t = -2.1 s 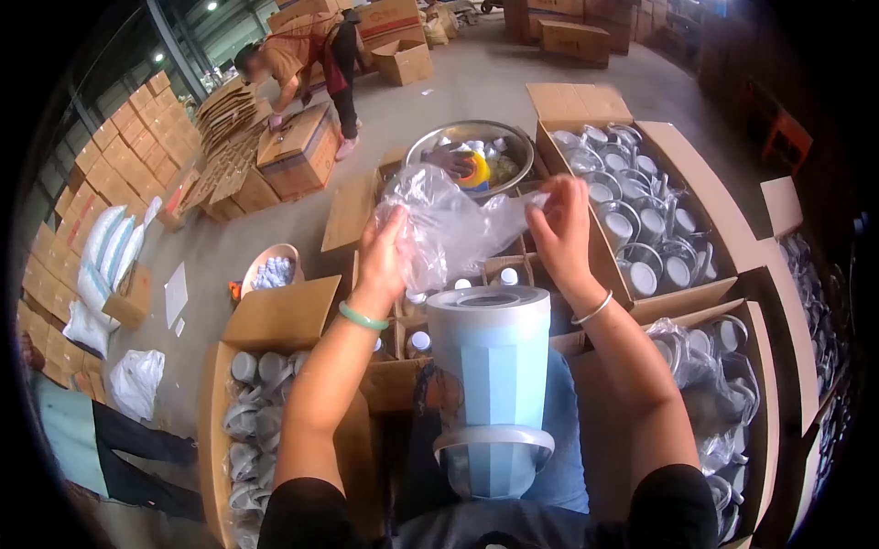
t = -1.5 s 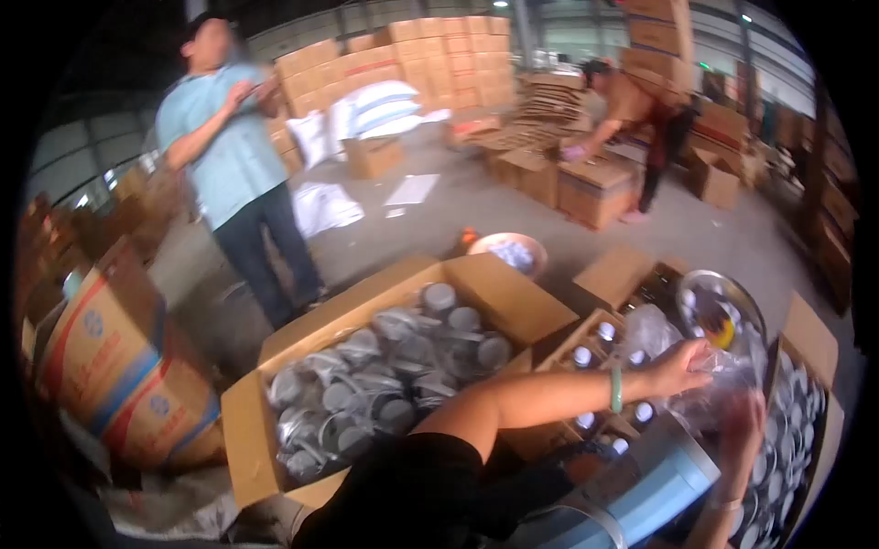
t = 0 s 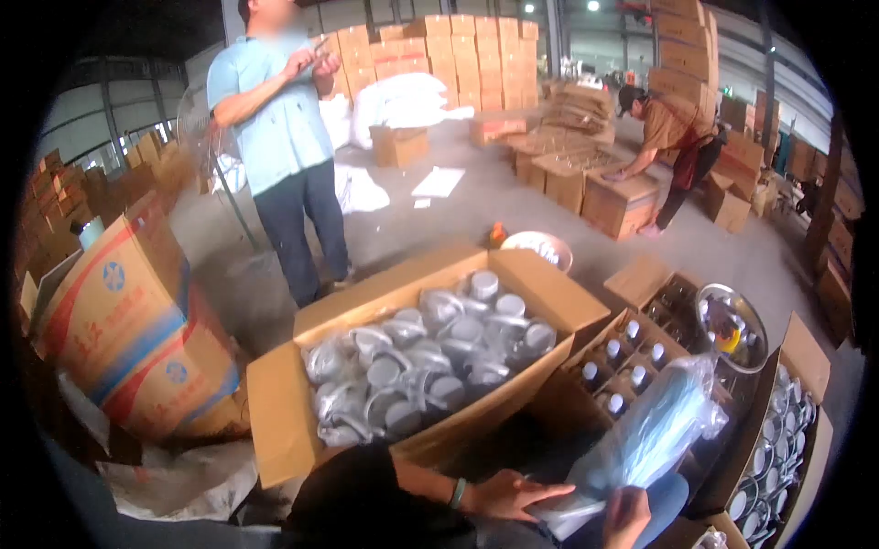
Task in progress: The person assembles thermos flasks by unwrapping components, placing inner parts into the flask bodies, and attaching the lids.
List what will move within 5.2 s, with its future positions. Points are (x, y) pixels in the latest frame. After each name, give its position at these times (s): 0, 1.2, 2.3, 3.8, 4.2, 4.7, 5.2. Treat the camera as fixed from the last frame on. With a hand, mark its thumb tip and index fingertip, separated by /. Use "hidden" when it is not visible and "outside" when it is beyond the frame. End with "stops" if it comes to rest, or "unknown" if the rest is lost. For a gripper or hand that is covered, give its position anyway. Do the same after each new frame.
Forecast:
light blue thermos flask: hidden hidden hidden (654, 531) (701, 504) (642, 477) (660, 470)
round grey threaded base cap: hidden hidden hidden hidden hidden (708, 406) (731, 391)

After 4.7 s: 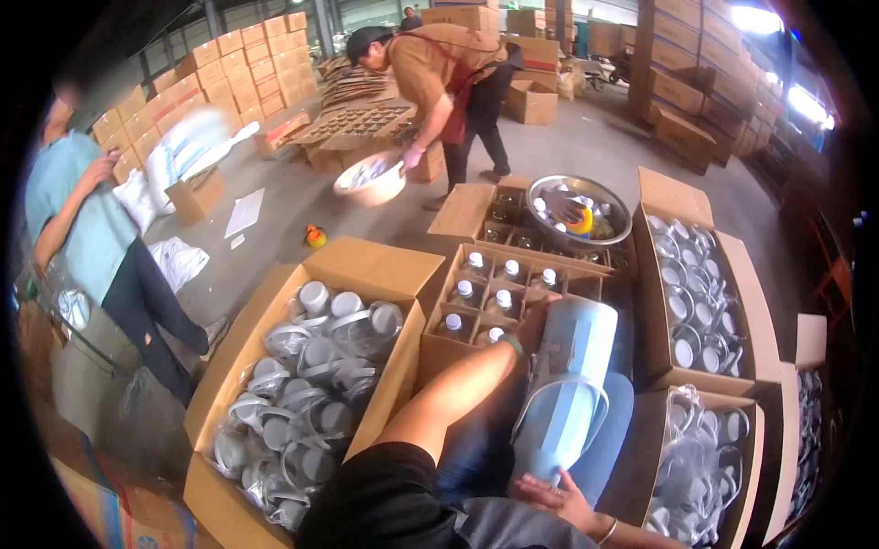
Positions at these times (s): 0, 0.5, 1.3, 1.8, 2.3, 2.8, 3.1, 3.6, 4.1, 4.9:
round grey threaded base cap: (586, 305) (599, 293) (577, 272) (577, 261) (571, 237) (495, 297) (504, 280) (496, 287) (496, 287) (504, 281)
silver glass flask liner: hidden hidden hidden hidden hidden (575, 322) (580, 307) (608, 240) (593, 289) hidden
left hand: (554, 290)/(568, 307) (565, 295)/(580, 300) (568, 311)/(591, 274) (564, 293)/(582, 253) (561, 266)/(555, 225) (485, 282)/(470, 275) (528, 280)/(522, 280) (594, 220)/(616, 226) (544, 264)/(549, 264) (505, 292)/(500, 270)
right hand: (536, 512)/(523, 492) (647, 293)/(604, 284) (647, 281)/(617, 261) (639, 276)/(600, 258) (626, 242)/(586, 240) (572, 320)/(579, 302) (581, 311)/(592, 279) (654, 257)/(651, 201) (618, 289)/(595, 252) (588, 323)/(571, 318)

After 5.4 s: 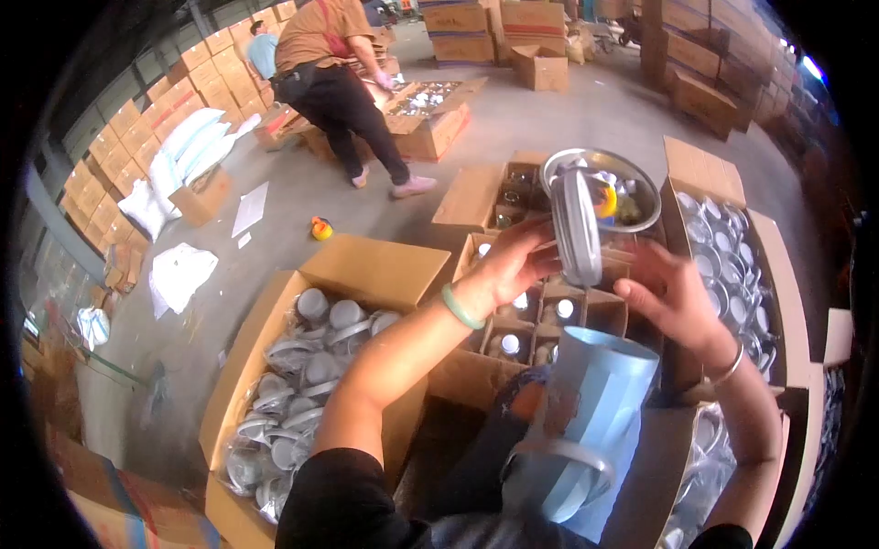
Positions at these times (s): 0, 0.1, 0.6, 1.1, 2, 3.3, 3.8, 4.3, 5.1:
light blue thermos flask: (580, 419) (580, 419) (580, 419) (590, 408) (592, 409) (603, 414) (599, 410) stops
round grey threaded base cap: (577, 226) (607, 230) (664, 256) (625, 317) (627, 333) (634, 336) (622, 336) stops
left hand: (552, 227)/(567, 218) (575, 233)/(590, 220) (577, 260)/(588, 234) (578, 281)/(599, 286) (589, 299)/(610, 317) (609, 319)/(609, 300) (579, 291)/(608, 318) (566, 272)/(598, 286) (590, 287)/(619, 305)
right hand: (612, 305)/(615, 263) (612, 296)/(626, 230) (682, 259)/(670, 241) (659, 347)/(651, 321) (672, 328)/(628, 319) (669, 330)/(628, 340) (665, 327)/(631, 329) (679, 292)/(630, 301) (673, 347)/(643, 312)

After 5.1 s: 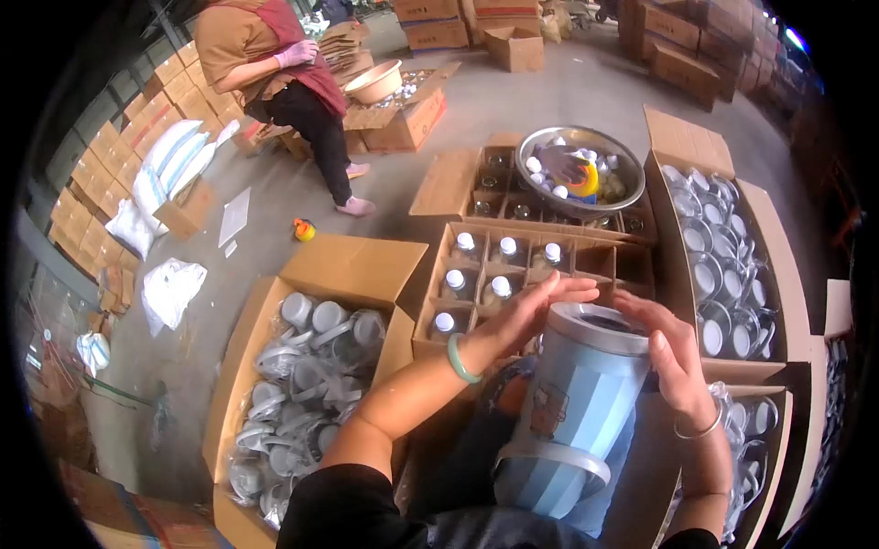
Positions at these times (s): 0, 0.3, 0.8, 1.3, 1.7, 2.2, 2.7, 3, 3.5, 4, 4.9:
round grey threaded base cap: (600, 327) (597, 332) (591, 328) (593, 331) (592, 337) (596, 334) (609, 333) (598, 330) (599, 331) (613, 339) (532, 258)
left hand: (564, 276)/(599, 292) (561, 292)/(586, 315) (571, 291)/(607, 295) (583, 283)/(613, 298) (558, 282)/(585, 303) (566, 307)/(591, 303) (571, 324)/(572, 286) (557, 282)/(595, 308) (548, 292)/(580, 287) (593, 328)/(599, 317) (486, 249)/(521, 239)
right hand: (655, 343)/(623, 302) (648, 330)/(614, 335) (639, 339)/(620, 308) (622, 331)/(595, 303) (653, 316)/(601, 314) (652, 331)/(614, 308) (659, 315)/(611, 299) (650, 333)/(613, 322) (662, 301)/(612, 297) (638, 316)/(599, 326) (613, 360)/(586, 338)

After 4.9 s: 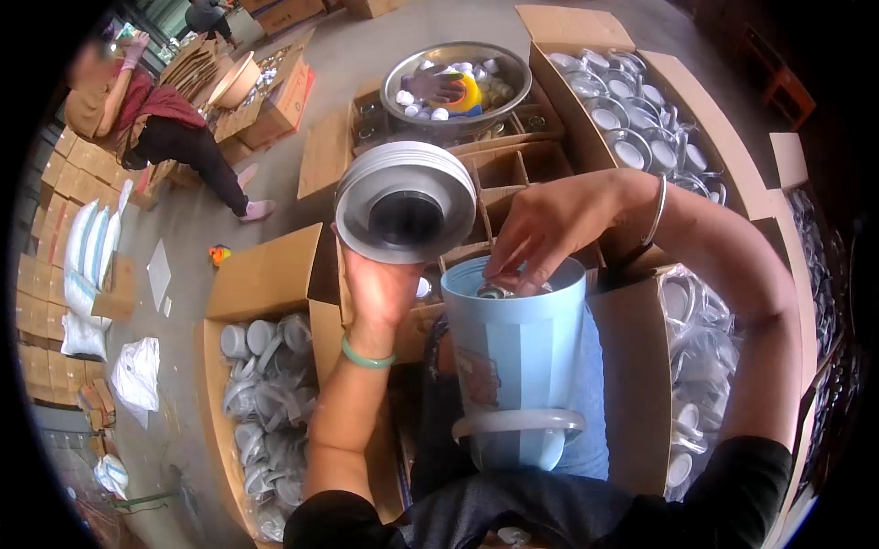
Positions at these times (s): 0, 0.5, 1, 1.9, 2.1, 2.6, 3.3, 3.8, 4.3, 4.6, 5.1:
round grey threaded base cap: (405, 203) (414, 201) (408, 168) (429, 160) (422, 160) (434, 165) (491, 206) (526, 263) (534, 264) (534, 267) (508, 263)
left hand: (347, 215)/(383, 187) (318, 221)/(375, 183) (331, 208)/(380, 168) (367, 219)/(394, 179) (361, 226)/(385, 182) (361, 230)/(393, 192) (412, 221)/(446, 189) (482, 274)/(509, 252) (496, 277)/(518, 253) (504, 286)/(525, 264) (429, 231)/(487, 227)
right hand: (527, 299)/(492, 276) (498, 299)/(485, 281) (462, 194)/(449, 174) (502, 191)/(477, 173) (500, 173)/(482, 156) (480, 211)/(487, 133) (548, 191)/(510, 179) (592, 261)/(546, 246) (600, 256)/(551, 254) (600, 235)/(533, 248) (559, 252)/(517, 243)

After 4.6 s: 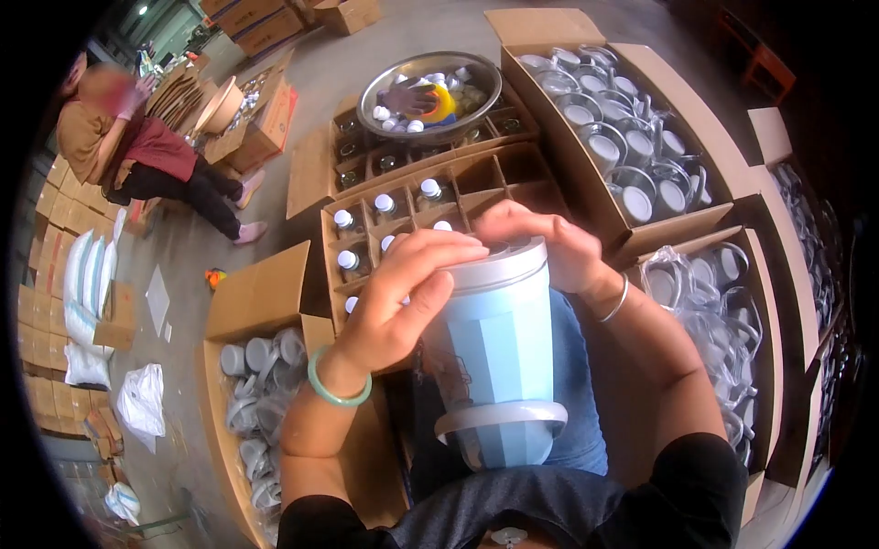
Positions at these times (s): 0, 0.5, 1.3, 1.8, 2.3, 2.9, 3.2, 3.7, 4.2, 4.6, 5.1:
light blue thermos flask: (494, 360) (491, 360) (488, 367) (490, 363) (487, 386) (470, 371) (476, 371) (486, 371) (501, 406) (514, 482) (527, 503)
round grey threaded base cap: (488, 261) (466, 261) (461, 270) (471, 263) (455, 266) (438, 270) (460, 270) (470, 278) (492, 323) (518, 452) (537, 469)
left hand: (453, 279)/(478, 259) (392, 237)/(451, 230) (399, 225)/(468, 215) (407, 193)/(477, 213) (427, 223)/(478, 210) (383, 248)/(432, 268) (408, 251)/(444, 217) (444, 260)/(482, 204) (446, 284)/(451, 183) unknown
right hand: (553, 225)/(491, 245) (505, 244)/(472, 241) (479, 272)/(453, 241) (462, 288)/(428, 239) (404, 328)/(376, 249) (468, 281)/(463, 265) (521, 272)/(455, 224) (510, 262)/(476, 263) (521, 328)/(466, 301) (537, 469)/(516, 412) (543, 479)/(544, 405)

